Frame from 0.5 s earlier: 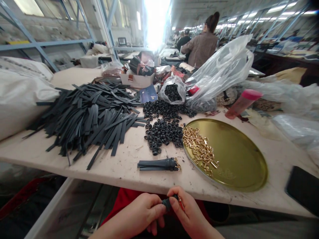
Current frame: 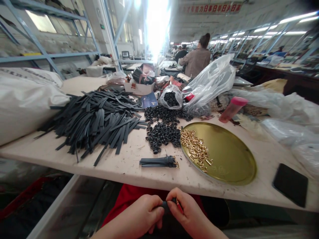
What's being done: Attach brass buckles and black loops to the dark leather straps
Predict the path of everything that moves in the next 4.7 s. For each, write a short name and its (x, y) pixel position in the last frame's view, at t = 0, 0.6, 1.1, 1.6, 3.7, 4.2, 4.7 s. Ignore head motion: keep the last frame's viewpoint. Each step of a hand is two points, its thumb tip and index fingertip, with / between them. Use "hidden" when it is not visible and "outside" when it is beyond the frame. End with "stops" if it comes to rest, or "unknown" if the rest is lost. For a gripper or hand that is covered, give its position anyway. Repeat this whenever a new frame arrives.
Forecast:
dark leather strap with brass buckle: (165, 206) (167, 205) (167, 198) (168, 198) hidden hidden hidden
left hand: (161, 213)/(161, 224) (163, 209)/(161, 224) (164, 198)/(162, 211) (166, 200)/(165, 212) unknown
right hand: (168, 202)/(166, 206) (171, 205)/(166, 200) (170, 194)/(168, 200) (170, 196)/(165, 193) unknown

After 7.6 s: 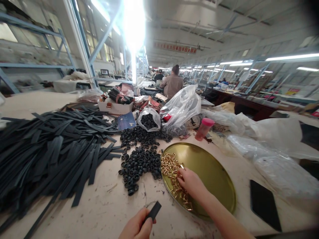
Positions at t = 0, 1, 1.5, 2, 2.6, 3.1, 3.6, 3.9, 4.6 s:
dark leather strap: (151, 214) (142, 218) (139, 225) (134, 229) (148, 236) (146, 235) (144, 236) (141, 225) (134, 212)
brass buckle: (179, 173) (163, 204) (147, 236) (152, 219) (144, 237) outside (140, 235) (137, 223) hidden
left hand: (155, 217)/(154, 224) (153, 219)/(148, 227) (144, 232)/(142, 238) (139, 231)/outside outside outside outside (144, 232)/(135, 238) (136, 210)/(135, 224)
right hand: (181, 178)/(178, 177) outside/(152, 233) (147, 231)/outside (154, 216)/(152, 219) outside/(147, 234) (147, 236)/outside (147, 237)/outside (141, 229)/(144, 232) (150, 183)/(150, 188)

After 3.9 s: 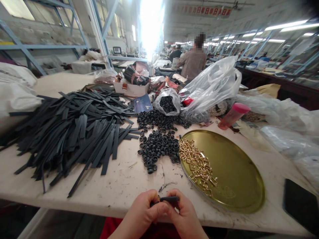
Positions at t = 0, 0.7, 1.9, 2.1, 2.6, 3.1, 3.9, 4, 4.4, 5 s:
dark leather strap: (162, 200) (155, 188) (161, 211) (161, 209) (159, 212) (156, 224) (160, 210) (162, 208) (167, 224) (167, 236)
brass buckle: (159, 198) hidden hidden hidden hidden (156, 217) (179, 202) (180, 203) (182, 222) hidden
small black loop: hidden hidden (167, 205) (168, 205) (165, 209) (162, 221) (173, 203) (175, 202) (178, 220) hidden
left hand: (166, 206)/(157, 210) (157, 186)/(156, 198) (161, 211)/(161, 226) (162, 209)/(161, 222) (163, 211)/(162, 225) (156, 222)/(156, 215) (166, 214)/(163, 211) (168, 216)/(164, 210) (170, 228)/(167, 218) outside
right hand: (162, 204)/(165, 206) (169, 165)/(169, 169) (171, 204)/(169, 205) (172, 200)/(170, 202) (168, 207)/(166, 203) (177, 210)/(165, 218) (168, 199)/(172, 204) (169, 200)/(171, 197) (172, 222)/(171, 225) (171, 229)/(169, 235)

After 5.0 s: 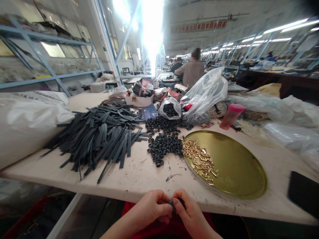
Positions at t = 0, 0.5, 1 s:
dark leather strap: (171, 204) (159, 181) (159, 177)
left hand: (171, 209)/(172, 208) (140, 154)/(141, 156) (132, 142)/(132, 140)
right hand: (174, 198)/(173, 204) (167, 174)/(167, 173) (169, 174)/(168, 172)

